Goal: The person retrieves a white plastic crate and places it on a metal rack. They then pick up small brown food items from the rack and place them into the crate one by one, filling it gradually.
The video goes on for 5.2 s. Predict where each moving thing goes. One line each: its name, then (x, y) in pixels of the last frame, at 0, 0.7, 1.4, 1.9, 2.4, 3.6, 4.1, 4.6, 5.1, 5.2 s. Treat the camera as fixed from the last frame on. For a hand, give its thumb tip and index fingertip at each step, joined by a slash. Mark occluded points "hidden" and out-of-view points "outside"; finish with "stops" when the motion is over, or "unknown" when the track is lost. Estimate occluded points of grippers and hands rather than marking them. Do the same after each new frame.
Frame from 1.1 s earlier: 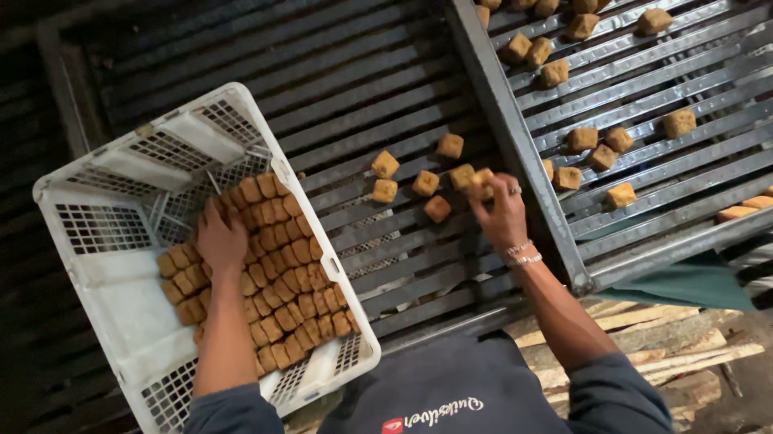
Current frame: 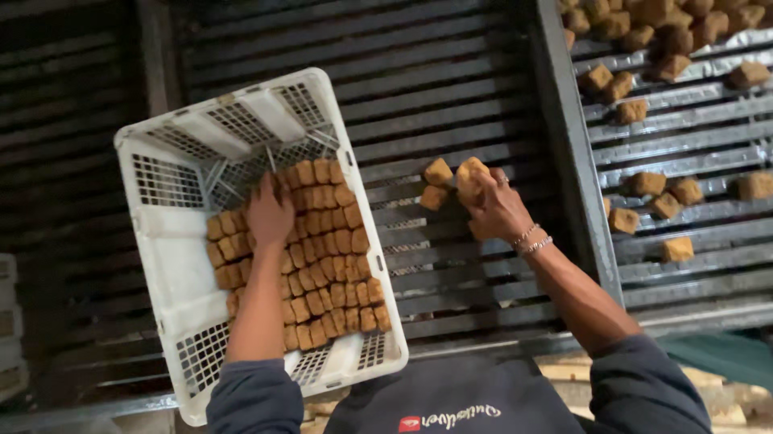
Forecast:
white plastic crate: (260, 241) (260, 241) (260, 241) (260, 241) (260, 241) (290, 219) (279, 224) (269, 229) (259, 234) (255, 241)
handful of fried tofu cubes: (472, 178) (412, 189) (214, 209) (227, 199) hidden hidden hidden hidden hidden hidden
handful of fried tofu cubes: hidden hidden hidden hidden (395, 234) (724, 254) (731, 193) (702, 164) (670, 213) (669, 209)
left hand: (284, 190)/(266, 173) (248, 190)/(245, 187) (130, 176)/(139, 175) (198, 176)/(207, 182) (294, 164)/(292, 164) (234, 197)/(212, 192) unknown
right hand: (467, 210)/(474, 173) (402, 210)/(410, 182) (215, 207)/(186, 193) (218, 205)/(209, 199) (319, 146)/(305, 129) (706, 257)/(729, 248) (712, 205)/(742, 188) (661, 179)/(712, 160) (623, 227)/(678, 203) (628, 225)/(681, 202)

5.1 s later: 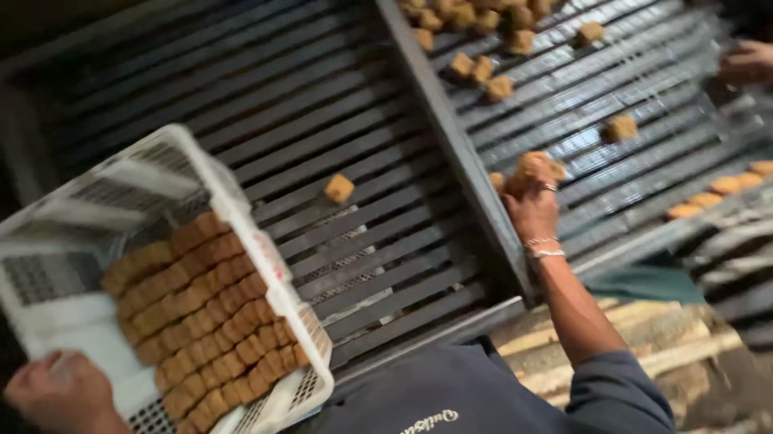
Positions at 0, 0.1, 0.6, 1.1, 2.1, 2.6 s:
white plastic crate: (163, 295) (162, 304) (168, 318) stops
handful of fried tofu cubes: (534, 171) (531, 169) (300, 176) (294, 188) (132, 216) (124, 225)
left hand: (65, 356)/(61, 358) (64, 359)/(60, 360) (42, 367)/(39, 370) (29, 356)/(20, 356) (137, 208)/(144, 212) (136, 222)/(142, 221)
right hand: (506, 193)/(540, 160) (509, 190)/(539, 159) (320, 194)/(317, 155) (313, 206)/(305, 178) (162, 212)/(160, 210) (150, 220)/(144, 214)

